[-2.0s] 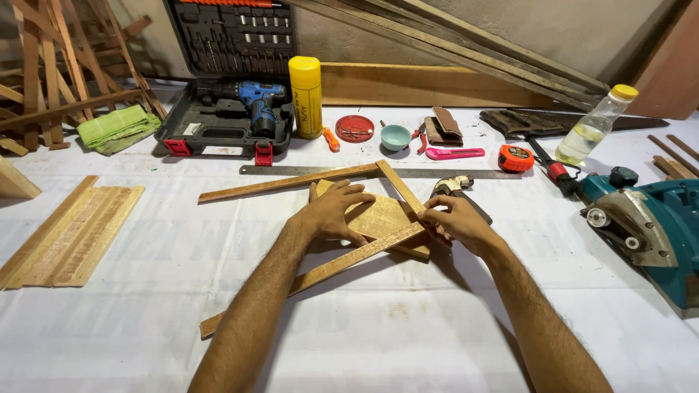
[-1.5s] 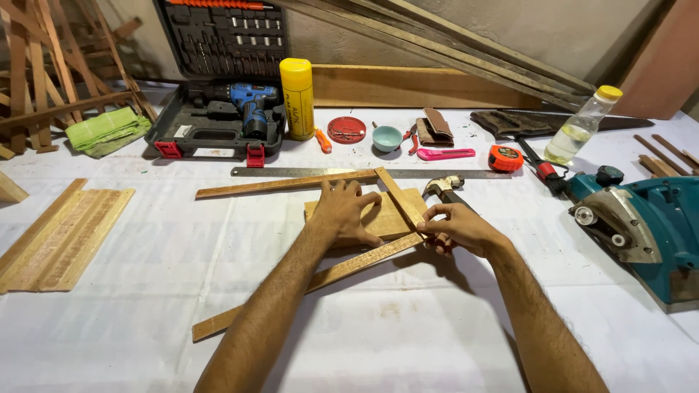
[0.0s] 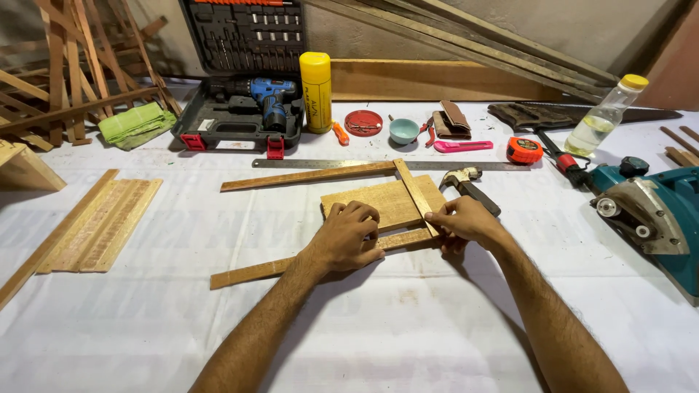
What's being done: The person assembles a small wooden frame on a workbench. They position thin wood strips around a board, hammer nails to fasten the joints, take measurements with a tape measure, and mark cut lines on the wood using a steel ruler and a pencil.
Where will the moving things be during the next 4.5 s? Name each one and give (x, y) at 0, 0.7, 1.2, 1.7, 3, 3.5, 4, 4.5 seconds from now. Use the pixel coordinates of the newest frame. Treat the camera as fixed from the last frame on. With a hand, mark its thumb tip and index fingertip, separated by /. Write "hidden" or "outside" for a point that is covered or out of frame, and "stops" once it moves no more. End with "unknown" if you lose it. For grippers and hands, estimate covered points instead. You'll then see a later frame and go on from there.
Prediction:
U-shaped frame of thin wood strips: (416, 196) (416, 198) (422, 208) (407, 211) (407, 211) (407, 211) (407, 211) (395, 210)
orange tape measure: (524, 150) (524, 150) (524, 150) (511, 150) (441, 206) (433, 230) (428, 207) (423, 212)
left hand: (383, 259)/(371, 243) (390, 259)/(372, 243) (416, 201)/(406, 192) (452, 166)/(449, 159) (400, 155)/(397, 166) (397, 167)/(387, 174) (411, 184)/(410, 176) (416, 207)/(405, 187)
right hand: (428, 216)/(438, 228) (429, 216)/(443, 228) (453, 177)/(456, 187) (499, 171)/(512, 140) (425, 212)/(423, 210) (416, 226)/(429, 231) (407, 209)/(417, 225) (405, 207)/(418, 219)

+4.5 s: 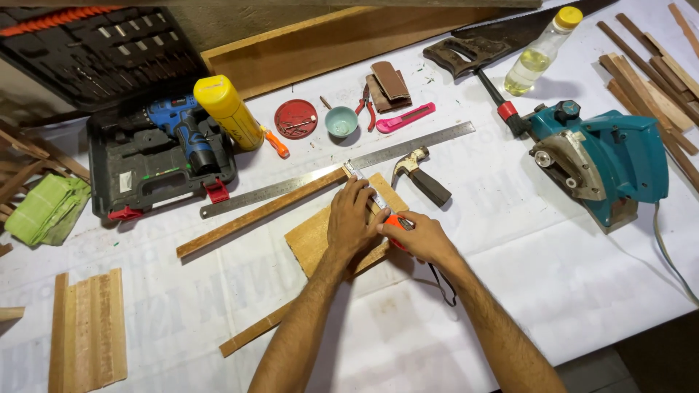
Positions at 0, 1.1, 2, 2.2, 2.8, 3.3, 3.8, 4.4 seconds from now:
U-shaped frame of thin wood strips: (368, 210) (381, 214) (378, 208) (378, 205) (369, 197) (380, 200) stops
orange tape measure: (398, 229) (416, 262) (402, 265) (402, 266) (429, 238) (429, 243) hidden hidden
left hand: (388, 212)/(372, 193) (388, 213)/(372, 196) (378, 210)/(368, 197) (371, 208)/(365, 201) (409, 227)/(406, 221) (332, 181)/(327, 172) (216, 105)/(183, 59) (239, 110)/(202, 81)
right hand: (380, 228)/(392, 222) (398, 271)/(414, 241) (382, 277)/(411, 235) (384, 276)/(411, 236) (418, 256)/(430, 216) (364, 213)/(362, 169) (226, 110)/(195, 58) (209, 109)/(211, 78)

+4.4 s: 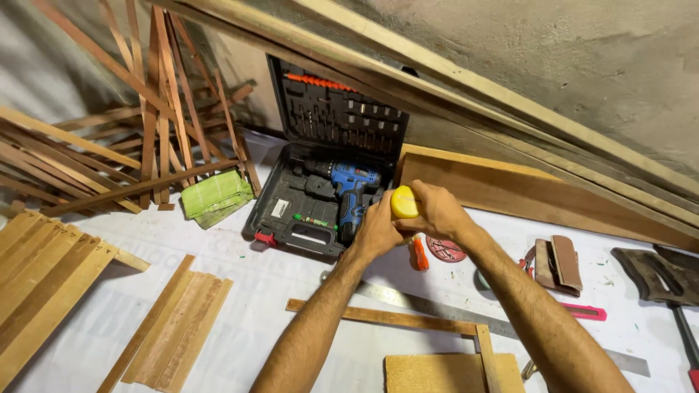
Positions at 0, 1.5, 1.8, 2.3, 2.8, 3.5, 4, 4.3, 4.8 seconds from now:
tall yellow container: (403, 221) (401, 236) (404, 244) (400, 242) (391, 248) (391, 252) (392, 250) (391, 250) (396, 241)
yellow container lid: (405, 202) (448, 231) (433, 267) (434, 287) stops
left hand: (416, 232)/(400, 195) (418, 255)/(404, 216) (418, 258)/(409, 223) (418, 260)/(411, 223) (414, 261)/(397, 217) (416, 262)/(394, 222) (419, 261)/(393, 221) (415, 260)/(391, 221) (416, 252)/(388, 220)
right hand: (396, 224)/(411, 198) (436, 242)/(451, 214) (428, 278)/(431, 239) (408, 244)/(417, 244) (397, 241)/(404, 242) (397, 249)/(401, 242) (404, 249)/(399, 243) (404, 249)/(396, 244) (411, 214)/(412, 210)

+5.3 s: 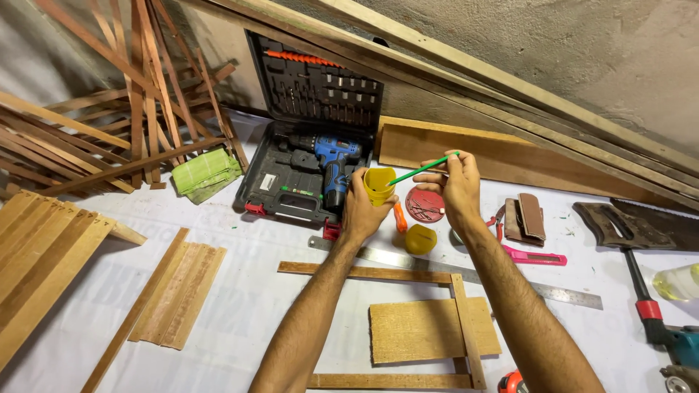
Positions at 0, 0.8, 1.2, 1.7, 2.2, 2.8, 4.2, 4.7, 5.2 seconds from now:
tall yellow container: (379, 187) (392, 183) (392, 183) (389, 190) (389, 190) (388, 192) (388, 195) (387, 194) (395, 196)
yellow container lid: (421, 239) (429, 235) (425, 191) (394, 165) (394, 163) (394, 164) (394, 168) (395, 169) (399, 171)
green pencil: (422, 169) (467, 205) (458, 200) (423, 183) (424, 181) (425, 184) (428, 200) (427, 202) (452, 212)
left hand: (397, 197)/(367, 168) (432, 251)/(430, 220) (436, 207)/(420, 173) (404, 178)/(390, 147) (404, 177)/(392, 149) (404, 182)/(395, 149) (402, 191)/(396, 155) (406, 192)/(399, 156) (417, 214)/(409, 184)
right hand: (455, 153)/(447, 154) (489, 185)/(489, 186) (449, 179)/(444, 182) (407, 163)/(408, 162) (406, 159)/(408, 156) (401, 158)/(403, 157) (400, 163)/(396, 166) (400, 164)/(403, 164) (439, 211)/(444, 222)

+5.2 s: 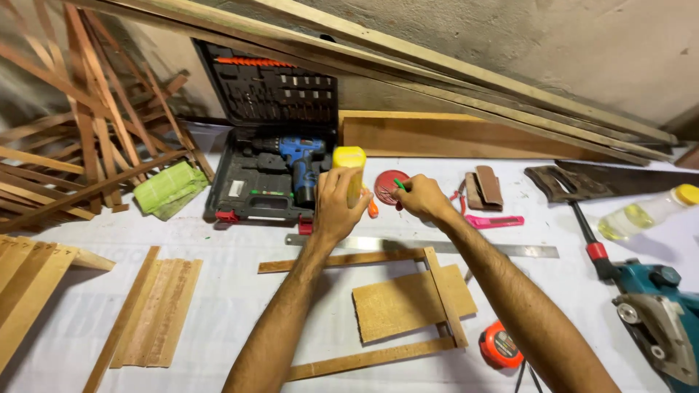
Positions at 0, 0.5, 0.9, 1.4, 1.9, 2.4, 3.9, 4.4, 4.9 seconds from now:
orange tape measure: (501, 346) (501, 346) (507, 341) (498, 329) (465, 301) (464, 325) (451, 334) (465, 363) (466, 365)
green pencil: (406, 191) (497, 290) (568, 345) (516, 332) (494, 326) (497, 339) (469, 326) (485, 360) (487, 362)
left hand: (371, 197)/(359, 169) (462, 322)/(462, 304) (514, 372)/(525, 322) (506, 361)/(492, 308) (455, 277)/(458, 277) (442, 258)/(444, 250) (437, 261)/(435, 243) (437, 262)/(433, 257) (440, 284)/(431, 258)
right hand: (394, 192)/(400, 202) (492, 298)/(490, 284) (559, 352)/(565, 342) (495, 353)/(491, 316) (477, 296)/(468, 295) (468, 299)/(455, 301) (456, 313)/(458, 311) (468, 344)/(460, 339) (471, 345)/(458, 338)

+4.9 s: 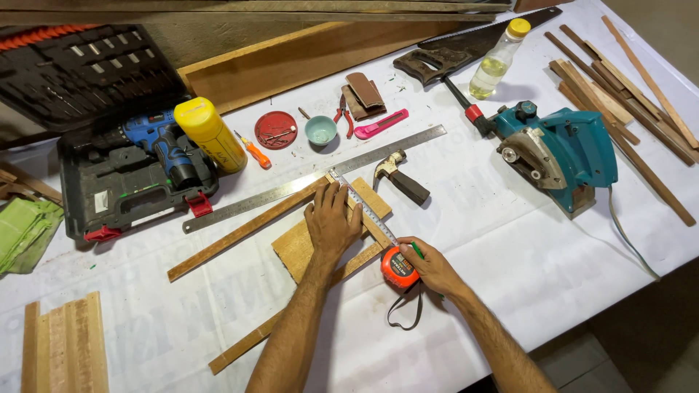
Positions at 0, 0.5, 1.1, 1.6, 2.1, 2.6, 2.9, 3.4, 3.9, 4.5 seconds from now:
green pencil: (422, 254) (418, 252) (412, 202) (388, 218) (381, 225) (381, 226) (382, 227) (378, 229) (393, 236) (411, 250)
left hand: (359, 207)/(343, 186) (363, 213)/(345, 190) (369, 218)/(343, 190) (367, 218)/(343, 194) (366, 219)/(343, 195) (365, 220)/(343, 195) (365, 221)/(343, 195) (366, 220)/(344, 194) (368, 221)/(343, 196) (371, 228)/(356, 210)
right hand: (403, 247)/(394, 247) (397, 245)/(395, 247) (431, 183)/(403, 196) (374, 211)/(375, 210) (366, 219)/(368, 213) (366, 221)/(367, 213) (367, 221)/(368, 214) (365, 221)/(367, 214) (373, 234)/(381, 233) (393, 247)/(406, 249)

